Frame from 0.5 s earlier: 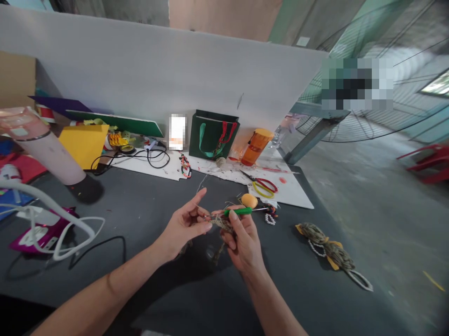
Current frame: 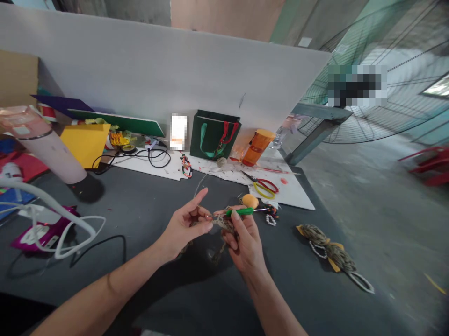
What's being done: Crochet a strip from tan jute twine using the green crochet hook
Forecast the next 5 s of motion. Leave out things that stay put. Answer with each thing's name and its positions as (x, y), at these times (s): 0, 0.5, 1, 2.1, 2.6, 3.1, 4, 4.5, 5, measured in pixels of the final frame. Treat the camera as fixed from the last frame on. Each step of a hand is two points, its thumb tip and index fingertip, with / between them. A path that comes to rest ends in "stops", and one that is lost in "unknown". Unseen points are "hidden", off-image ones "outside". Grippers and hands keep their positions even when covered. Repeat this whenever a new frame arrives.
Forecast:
green crochet hook: (240, 212) (241, 212) (243, 212) (241, 228) (232, 237) (237, 234) (233, 230) (246, 223) (232, 225)
crocheted jute strip: (222, 224) (223, 223) (223, 222) (212, 221) (207, 220) (206, 232) (213, 228) stops
left hand: (214, 226)/(208, 189) (213, 225)/(209, 190) (213, 223)/(209, 191) (208, 221)/(204, 189) (206, 219)/(205, 189) (211, 218)/(210, 199) (214, 223)/(209, 193) (212, 223)/(211, 195) (217, 232)/(219, 204)
right hand: (232, 210)/(230, 213) (234, 210)/(233, 213) (235, 210)/(235, 213) (227, 224)/(224, 224) (219, 228)/(209, 224) (223, 228)/(217, 222) (221, 223)/(217, 223) (235, 218)/(231, 221) (222, 221)/(221, 224)

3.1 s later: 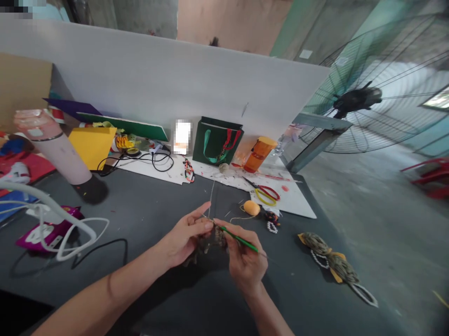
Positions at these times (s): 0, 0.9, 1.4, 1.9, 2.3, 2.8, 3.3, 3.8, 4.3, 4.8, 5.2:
green crochet hook: (240, 240) (236, 235) (250, 229) (235, 230) (233, 245) (242, 242) (257, 240) (257, 242) (257, 232) (240, 234) (239, 230)
crocheted jute strip: (209, 237) (216, 233) (219, 231) (219, 234) (213, 239) (218, 238) (220, 239) (219, 240) (217, 244) (218, 242) (219, 239)
left hand: (215, 223)/(213, 204) (218, 227)/(213, 198) (216, 228)/(214, 200) (220, 237)/(222, 209) (217, 228)/(216, 205) (215, 235)/(219, 205) (215, 232)/(219, 206) (215, 235)/(220, 211) (213, 237)/(221, 216) (216, 238)/(227, 215) (217, 226)/(221, 208)
right hand: (225, 233)/(220, 227) (224, 229)/(221, 228) (238, 224)/(234, 227) (226, 226)/(224, 229) (220, 235)/(218, 232) (227, 235)/(228, 237) (243, 235)/(239, 234) (242, 237)/(239, 235) (247, 229)/(243, 230) (228, 229)/(228, 233) (227, 225)/(224, 228)

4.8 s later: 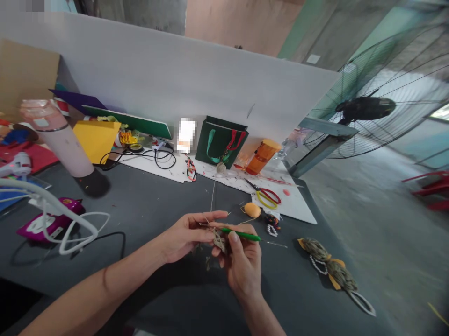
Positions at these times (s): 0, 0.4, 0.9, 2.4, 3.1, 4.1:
green crochet hook: (241, 234) (241, 231) (227, 214) (190, 186) (191, 187) (250, 224)
crocheted jute strip: (219, 242) (220, 238) (213, 228) (170, 220) (171, 217) (227, 232)
left hand: (217, 238)/(229, 215) (218, 226)/(223, 208) (212, 214)/(214, 195) (177, 184)/(179, 181) (180, 188)/(181, 180) (226, 223)/(217, 184)
right hand: (230, 229)/(229, 233) (229, 225)/(225, 228) (218, 217)/(209, 228) (244, 216)/(247, 218) (228, 117)/(231, 119) (237, 220)/(226, 221)

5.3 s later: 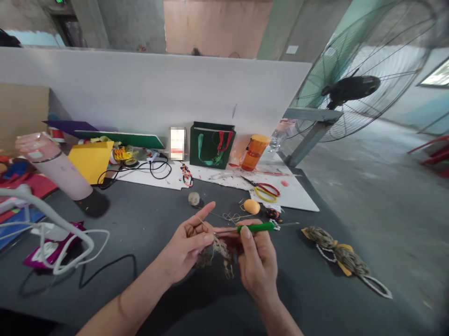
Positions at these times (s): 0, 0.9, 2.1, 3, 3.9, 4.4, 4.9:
green crochet hook: (255, 228) (257, 233) (249, 226) (252, 241) (243, 230) (237, 258) (256, 234)
right hand: (243, 226)/(235, 226) (242, 230)/(235, 229) (238, 226)/(231, 229) (234, 234)/(226, 231) (230, 228)/(224, 230) (221, 241)/(216, 238) (242, 230)/(236, 232)

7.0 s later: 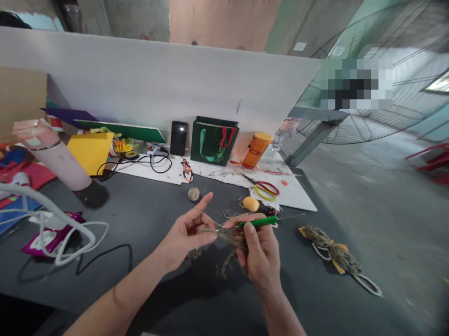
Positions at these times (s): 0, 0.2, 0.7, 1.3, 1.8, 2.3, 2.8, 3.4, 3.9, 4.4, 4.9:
green crochet hook: (258, 222) (262, 226) (252, 237) (255, 243) (261, 227) (260, 229) (257, 241) (234, 262) (251, 221) (232, 257) (251, 285)
crocheted jute strip: (226, 236) (226, 238) (223, 238) (224, 238) (228, 241) (227, 243) (223, 243) (207, 243) (219, 242) (211, 242) (202, 315)
left hand: (219, 235)/(213, 194) (219, 236)/(212, 194) (216, 231)/(214, 193) (221, 237)/(212, 195) (218, 238)/(213, 198) (216, 238)/(213, 198) (216, 236)/(211, 196) (215, 230)/(207, 198) (213, 235)/(215, 199) (214, 229)/(203, 195) (196, 304)/(198, 248)
right hand: (245, 220)/(240, 224) (245, 223)/(240, 226) (235, 232)/(227, 233) (232, 234)/(227, 231) (245, 225)/(241, 229) (242, 228)/(239, 231) (236, 238)/(229, 239) (221, 242)/(210, 239) (237, 222)/(231, 224) (217, 239)/(211, 238) (231, 286)/(223, 281)

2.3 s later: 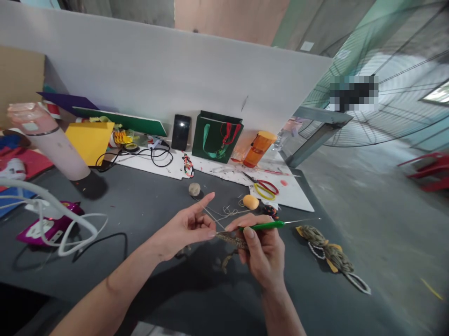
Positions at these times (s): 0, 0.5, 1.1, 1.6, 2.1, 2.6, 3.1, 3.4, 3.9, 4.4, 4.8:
green crochet hook: (264, 226) (260, 238) (236, 258) (253, 218) (234, 252) (252, 280) (236, 306) (228, 313) (244, 288) (242, 275) (226, 267)
crocheted jute strip: (229, 239) (225, 239) (209, 237) (220, 238) (213, 237) (203, 307) (204, 328) (196, 317) (196, 324) (202, 326) (196, 334)
left hand: (218, 233)/(214, 193) (218, 232)/(213, 192) (218, 225)/(209, 194) (215, 230)/(218, 195) (217, 225)/(205, 190) (198, 297)/(200, 242) (205, 299)/(197, 245) (199, 290)/(192, 239) (196, 300)/(205, 252) (198, 301)/(209, 256) (193, 318)/(212, 264)
right hand: (246, 224)/(241, 227) (238, 234)/(232, 235) (223, 238)/(213, 234) (240, 218)/(233, 220) (219, 235)/(215, 233) (233, 281)/(224, 275) (213, 297)/(207, 294) (206, 293)/(203, 299) (228, 285)/(218, 285) (228, 277)/(221, 278) (219, 270)/(211, 276)

